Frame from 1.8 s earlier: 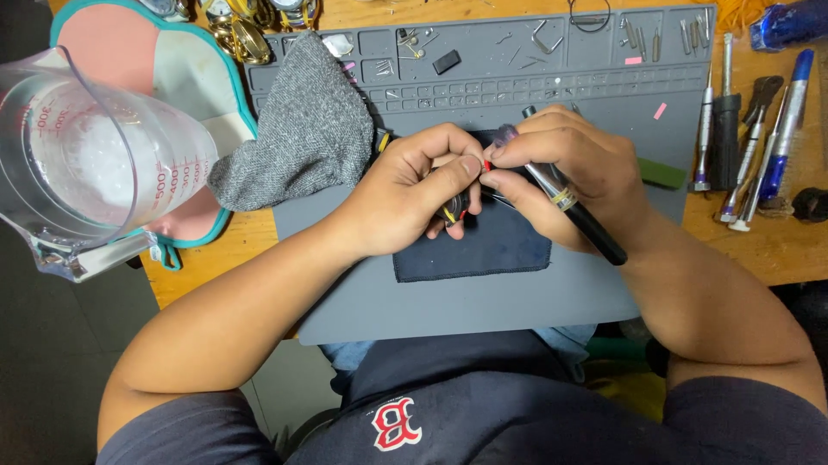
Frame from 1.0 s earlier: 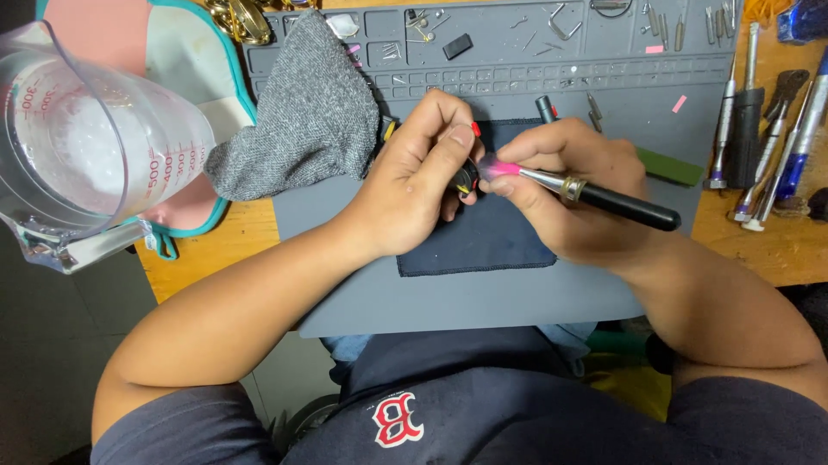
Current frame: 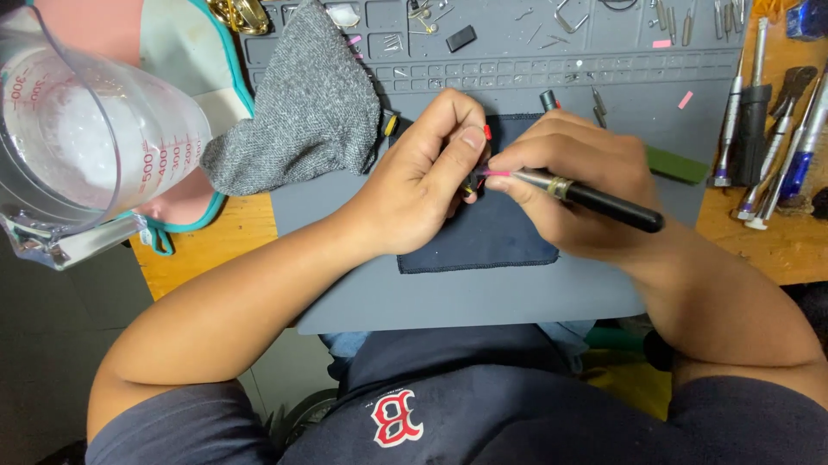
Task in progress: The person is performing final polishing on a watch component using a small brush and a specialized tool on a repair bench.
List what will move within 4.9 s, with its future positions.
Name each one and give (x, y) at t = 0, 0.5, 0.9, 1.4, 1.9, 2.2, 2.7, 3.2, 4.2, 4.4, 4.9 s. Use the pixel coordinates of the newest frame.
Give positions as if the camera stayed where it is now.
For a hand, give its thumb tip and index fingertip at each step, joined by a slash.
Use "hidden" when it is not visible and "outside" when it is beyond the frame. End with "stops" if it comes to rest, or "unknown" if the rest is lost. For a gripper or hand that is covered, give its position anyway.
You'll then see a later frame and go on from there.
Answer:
pink-bristled brush with black handle: (567, 190) (556, 186) (553, 187) (556, 177) (557, 189) (552, 194) (564, 179) (543, 156) stops
small red watch pusher: (488, 132) (485, 130) (488, 129) (485, 130) (489, 134) (488, 134) (485, 131) (493, 155) (508, 189) (512, 185) (514, 180)
left hand: (478, 130)/(477, 150) (475, 131)/(474, 149) (480, 128)/(476, 151) (475, 130)/(472, 149) (478, 135)/(477, 152) (479, 135)/(478, 152) (475, 134)/(475, 148) (481, 158)/(486, 164) (496, 188)/(510, 190) (497, 183)/(505, 183) (503, 181)/(505, 181)
right hand: (488, 171)/(499, 178) (486, 177)/(491, 177) (481, 181)/(488, 171) (486, 173)/(490, 163) (489, 167)/(495, 165) (484, 172)/(494, 166) (525, 145)/(527, 146) (585, 123)/(538, 103) (520, 195)/(596, 162) (517, 196)/(598, 151) (515, 184)/(566, 185)

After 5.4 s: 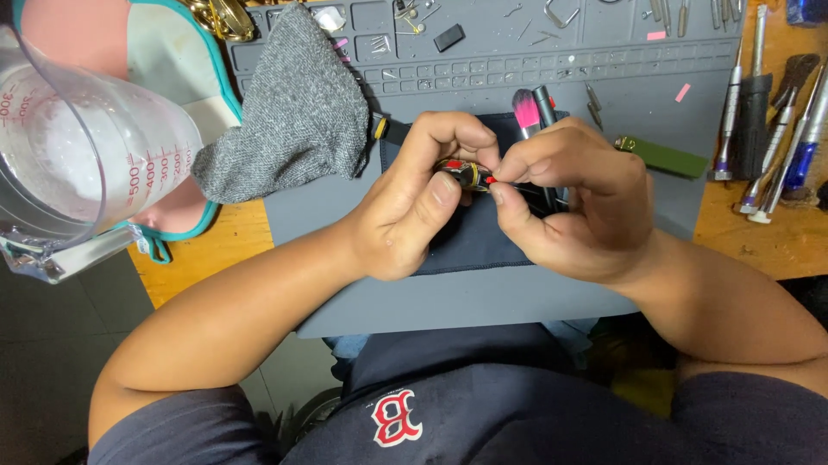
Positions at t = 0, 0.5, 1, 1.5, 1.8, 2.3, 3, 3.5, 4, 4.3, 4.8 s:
pink-bristled brush with black handle: (533, 136) (533, 136) (533, 136) (533, 136) (533, 136) (533, 136) (533, 136) (533, 136) (533, 136) (533, 136) (532, 164)
black watch case with yellow band: (464, 173) (462, 173) (459, 171) (462, 184) (466, 195) (435, 182) (425, 169) (468, 188) (499, 163) (467, 136) (456, 143)
left hand: (447, 185)/(485, 143) (453, 188)/(487, 139) (457, 187)/(484, 132) (468, 242)/(493, 129) (507, 261)/(502, 140) (455, 205)/(471, 125) (452, 186)/(460, 127) (454, 196)/(483, 82) (506, 209)/(502, 109) (474, 158)/(484, 94) (460, 179)/(500, 108)
right hand: (497, 185)/(537, 179) (494, 179)/(533, 177) (493, 177)/(512, 151) (488, 190)/(507, 145) (483, 201)/(496, 159) (500, 177)/(523, 138) (496, 177)/(515, 151) (455, 225)/(464, 151) (487, 181)/(520, 131) (582, 102)/(578, 75) (551, 159)/(510, 154)

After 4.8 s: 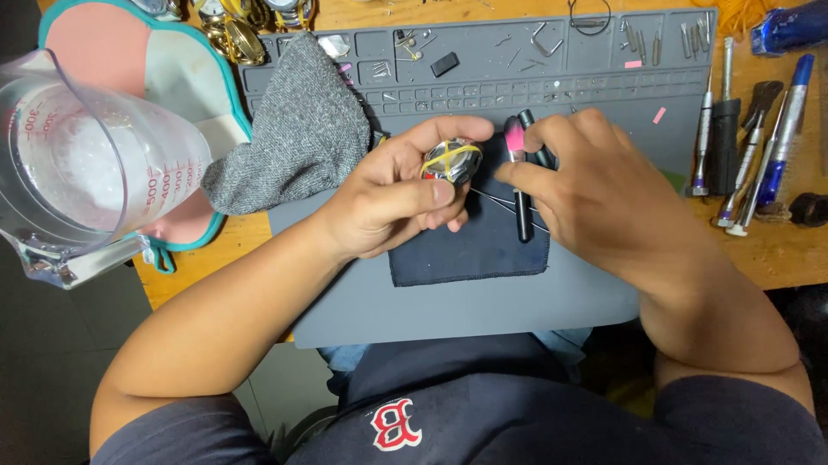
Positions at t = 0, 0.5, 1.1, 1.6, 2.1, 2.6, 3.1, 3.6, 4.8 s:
pink-bristled brush with black handle: (520, 181) (518, 157) (597, 183) (571, 191) (566, 192) (567, 199) (558, 211) (584, 196) (561, 193)
black watch case with yellow band: (450, 161) (445, 162) (468, 177) (466, 181) stops
left hand: (454, 194)/(489, 131) (465, 194)/(475, 129) (478, 192)/(489, 148) (483, 198)/(488, 169) (484, 204)/(486, 178) (483, 204)/(490, 181) stops
right hand: (537, 177)/(500, 171) (510, 174)/(516, 149) (512, 167)/(519, 160) (505, 168)/(502, 175) (508, 165)/(499, 175) (509, 180)/(499, 187) (508, 174)/(497, 184) (517, 174)/(510, 186) (518, 184)/(504, 191)

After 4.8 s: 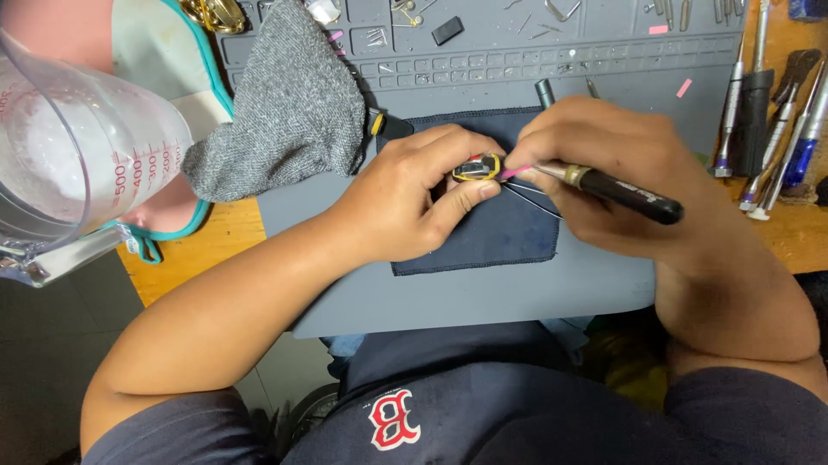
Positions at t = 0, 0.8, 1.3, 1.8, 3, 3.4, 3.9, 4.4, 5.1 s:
pink-bristled brush with black handle: (582, 178) (580, 183) (715, 95) (605, 124) (651, 124) (659, 120) (559, 159) (624, 106) (615, 161)
black watch case with yellow band: (476, 168) (478, 170) (485, 163) (491, 167) (479, 160) (473, 157) (454, 140) (462, 143) (466, 153)
small red watch pusher: hidden hidden hidden hidden (536, 157) (545, 164) (503, 140) stops
dark gray pen-shaped tool: (545, 93) (545, 93) (545, 93) (545, 93) (523, 113) stops
left hand: (494, 184)/(500, 164) (497, 187)/(503, 167) (493, 178)/(506, 150) (500, 180)/(508, 154) (490, 173)/(496, 142) (487, 170)/(491, 140) (470, 154)/(467, 120) (473, 160)/(474, 125) (479, 166)/(477, 133)
right hand: (531, 166)/(515, 174) (533, 164)/(512, 174) (616, 46)/(628, 47) (593, 124)/(579, 118) (547, 164)/(567, 123) (553, 166)/(582, 125) (518, 134)/(520, 148) (629, 120)/(591, 96) (557, 107)/(570, 127)

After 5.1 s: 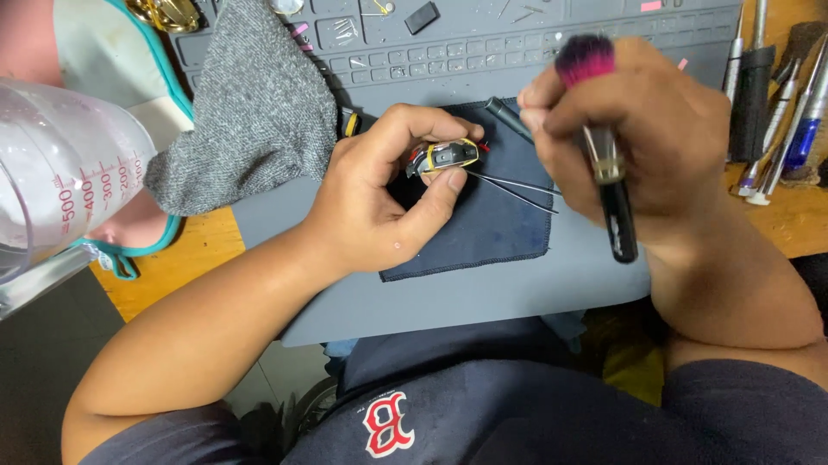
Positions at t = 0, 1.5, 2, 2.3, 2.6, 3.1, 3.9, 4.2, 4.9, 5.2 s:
pink-bristled brush with black handle: (605, 161) (598, 172) (587, 168) (559, 180) (588, 192) (561, 200) (545, 208) (558, 214) (551, 209) (643, 186)
black watch case with yellow band: (445, 156) (423, 185) (426, 196) (419, 190) (402, 160) (410, 166) (408, 157) (406, 159) (407, 158) (402, 166)
small red watch pusher: hidden (485, 152) (483, 160) (480, 165) (461, 156) (464, 165) (469, 163) (472, 163) (464, 172) (460, 177)
left hand: (459, 170)/(456, 135) (472, 171)/(460, 151) (466, 167)/(473, 162) (463, 172)/(470, 165) (458, 162)/(451, 167) (468, 171)/(464, 174) (461, 157)/(460, 169) (465, 165)/(462, 173) (460, 165)/(461, 170) (453, 183)/(455, 179)
right hand: (542, 103)/(556, 125) (492, 160)/(542, 138) (485, 163)/(522, 154) (490, 183)/(494, 135) (517, 169)/(525, 135) (478, 176)/(485, 161) (470, 185)/(468, 172) (470, 200)/(476, 195) (475, 183)/(478, 182) (576, 149)/(556, 122)

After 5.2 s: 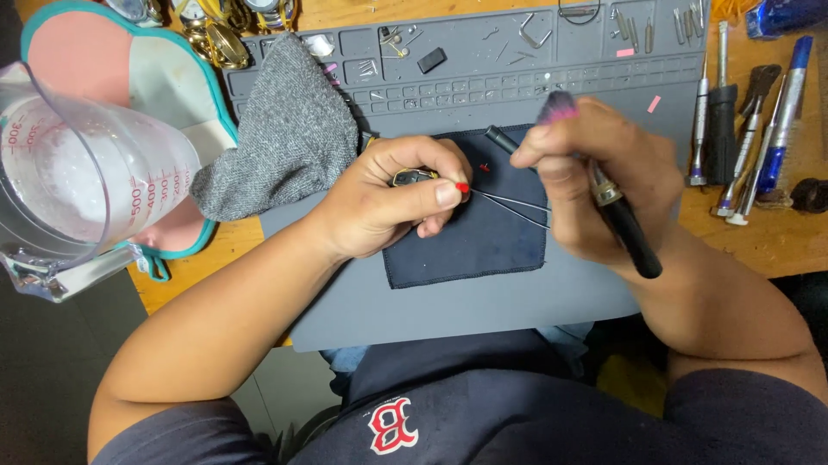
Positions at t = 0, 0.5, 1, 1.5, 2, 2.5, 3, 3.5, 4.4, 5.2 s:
pink-bristled brush with black handle: (607, 191) (563, 229) (544, 241) (545, 222) (556, 204) (538, 227) (534, 233) (511, 233) (526, 222) (566, 200)
black watch case with yellow band: (414, 178) (425, 188) (422, 184) (429, 184) (455, 187) (447, 199) (445, 199) (441, 182) (446, 172) (421, 171)
small red watch pusher: (462, 187) (478, 194) (481, 188) (483, 182) (489, 169) (475, 198) (471, 199) hidden hidden hidden
left hand: (455, 193)/(458, 190) (472, 200)/(474, 197) (468, 199)/(467, 198) (456, 202)/(456, 164) (467, 204)/(487, 181) (456, 211)/(477, 202) (450, 215)/(482, 198) (454, 191)/(469, 168) (453, 181)/(474, 155) (419, 174)/(443, 159)
right hand: (553, 162)/(538, 142) (479, 197)/(506, 185) (484, 195)/(489, 208) (491, 176)/(499, 191) (486, 169)/(506, 166) (480, 195)/(484, 199) (511, 194)/(483, 206) (475, 187)/(480, 198) (482, 188)/(481, 181) (517, 165)/(508, 150)

